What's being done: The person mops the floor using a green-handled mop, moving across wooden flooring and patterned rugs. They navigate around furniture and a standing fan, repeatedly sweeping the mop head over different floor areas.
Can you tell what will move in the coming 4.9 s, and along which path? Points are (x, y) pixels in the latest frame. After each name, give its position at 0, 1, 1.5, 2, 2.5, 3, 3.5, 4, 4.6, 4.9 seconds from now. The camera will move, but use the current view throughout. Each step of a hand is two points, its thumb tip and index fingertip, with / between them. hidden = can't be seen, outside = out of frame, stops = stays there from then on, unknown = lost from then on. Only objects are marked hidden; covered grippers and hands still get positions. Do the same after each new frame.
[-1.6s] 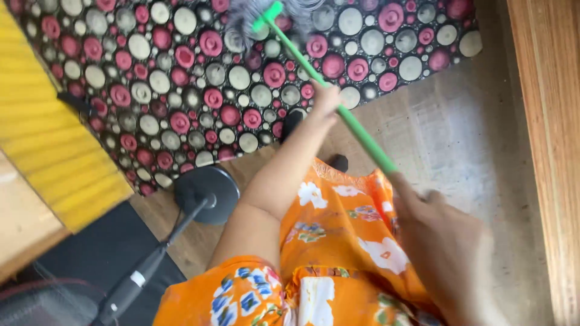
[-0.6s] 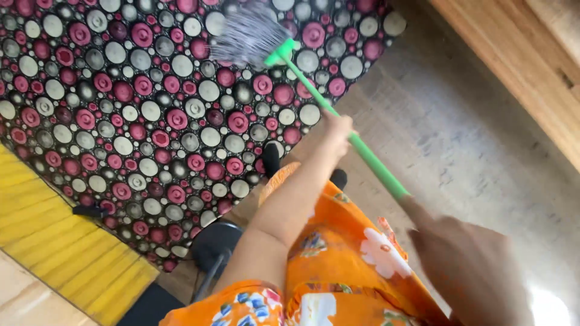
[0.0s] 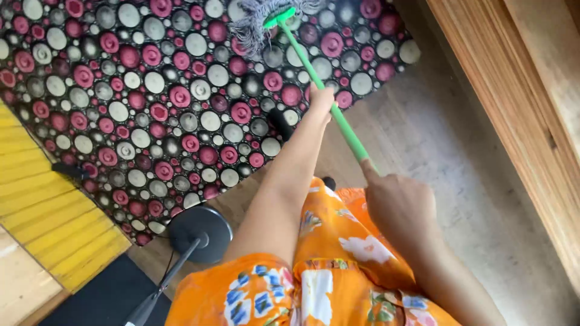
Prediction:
green-handled string mop: (310, 70) outside outside outside outside outside outside outside outside outside
left hand: (333, 87)/(322, 79) outside outside outside outside outside outside outside outside outside
right hand: (374, 193)/(367, 164) outside outside outside outside outside outside outside outside outside

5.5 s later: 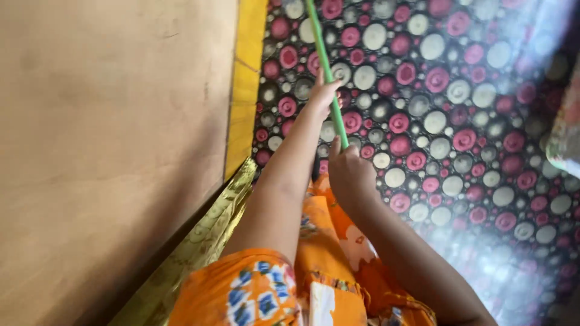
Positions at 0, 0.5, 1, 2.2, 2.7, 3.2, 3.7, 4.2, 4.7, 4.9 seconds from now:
green-handled string mop: (324, 59) (369, 166) (398, 183) (482, 169) (498, 217) (546, 93) outside outside outside outside
left hand: (340, 80)/(322, 69) (382, 177)/(375, 164) (396, 189)/(377, 168) (456, 200)/(445, 168) (469, 228)/(464, 201) (499, 117)/(483, 98) (526, 123)/(512, 97) outside outside outside
right hand: (342, 165)/(338, 138) (409, 324)/(401, 290) outside/(406, 298) (502, 325)/(502, 291) outside/(483, 317) (557, 226)/(557, 197) outside outside outside outside

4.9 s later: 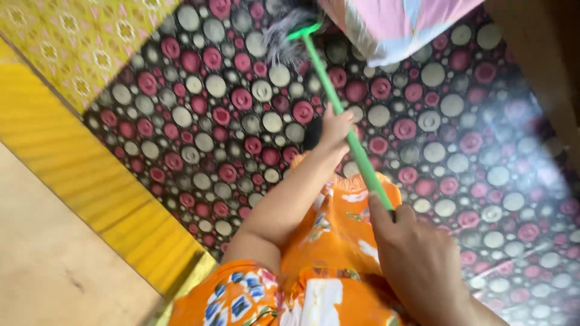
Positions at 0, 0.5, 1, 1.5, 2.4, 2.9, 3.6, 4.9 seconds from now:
green-handled string mop: (332, 95) (278, 28) (347, 118) (449, 201) (492, 120) (566, 80) outside outside
left hand: (352, 117)/(345, 102) (298, 52)/(279, 46) (359, 135)/(353, 125) (431, 207)/(435, 191) (458, 140)/(452, 120) (517, 99)/(510, 87) outside (570, 105)/(567, 92)
right hand: (392, 221)/(377, 196) (341, 127)/(327, 108) (419, 254)/(405, 229) (434, 323)/(446, 304) (455, 231)/(463, 205) (535, 182)/(544, 150) outside outside

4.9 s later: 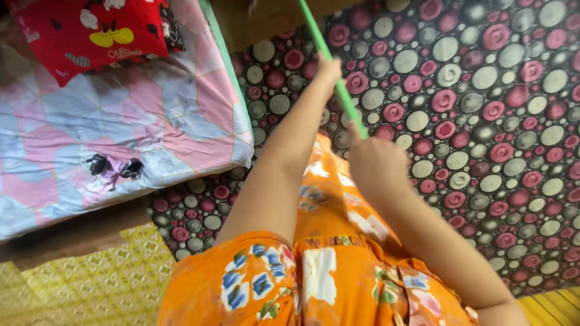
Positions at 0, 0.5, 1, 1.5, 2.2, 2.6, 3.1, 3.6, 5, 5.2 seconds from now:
green-handled string mop: (324, 51) outside (388, 43) (403, 41) outside (377, 9) (354, 116) (327, 144) (311, 271) (282, 265)
left hand: (337, 60)/(327, 50) (344, 3)/outside (380, 49)/(385, 62) (384, 43)/(383, 56) outside (392, 36)/(367, 32) (377, 108)/(368, 106) (349, 128)/(340, 124) (320, 225)/(308, 229) (294, 224)/(286, 226)
right hand: (365, 146)/(353, 119) (380, 66)/(370, 47) (468, 163)/(460, 129) (444, 159)/(433, 133) (442, 12)/outside (488, 105)/(468, 77) (519, 180)/(480, 165) (460, 238)/(419, 212) outside/(395, 320) (382, 322)/(354, 305)

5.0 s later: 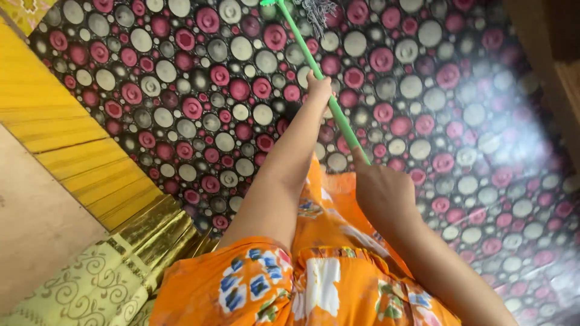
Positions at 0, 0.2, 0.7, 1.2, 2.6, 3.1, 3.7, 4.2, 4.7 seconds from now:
green-handled string mop: (312, 63) (301, 22) outside (270, 91) (145, 13) (138, 46) outside outside outside
left hand: (332, 76)/(312, 69) (323, 43)/(306, 39) (282, 19)/(268, 11) (306, 101)/(288, 95) (198, 28)/(193, 32) (194, 51)/(187, 56) (74, 7)/(71, 20) outside/(9, 0) outside
right hand: (372, 183)/(357, 152) (366, 130)/(352, 100) (331, 92)/(310, 66) (338, 185)/(342, 149) (225, 10)/(202, 19) (201, 40)/(189, 38) (29, 10)/(36, 6) outside outside

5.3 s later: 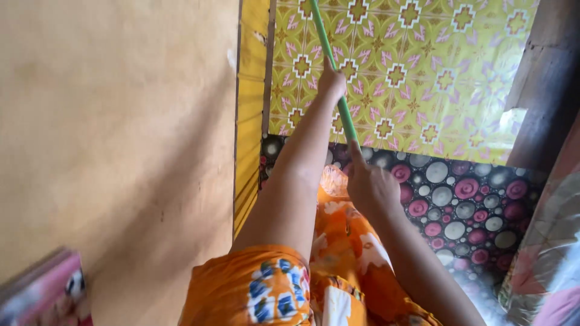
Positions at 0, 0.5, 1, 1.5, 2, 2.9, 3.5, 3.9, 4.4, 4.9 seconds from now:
green-handled string mop: (329, 58) (372, 109) (429, 206) (443, 59) (476, 136) (545, 123) outside outside outside outside
left hand: (340, 72)/(325, 57) (390, 145)/(371, 127) (433, 234)/(417, 200) (425, 80)/(411, 61) (458, 166)/(436, 142) (506, 137)/(494, 108) (530, 151)/(518, 117) (547, 282)/(537, 242) (568, 192)/(552, 164) (571, 116)/(557, 97)
right hand: (351, 166)/(352, 141) (410, 275)/(409, 233) outside (458, 196)/(458, 161) (507, 304)/(503, 266) (564, 262)/(556, 222) outside outside outside outside

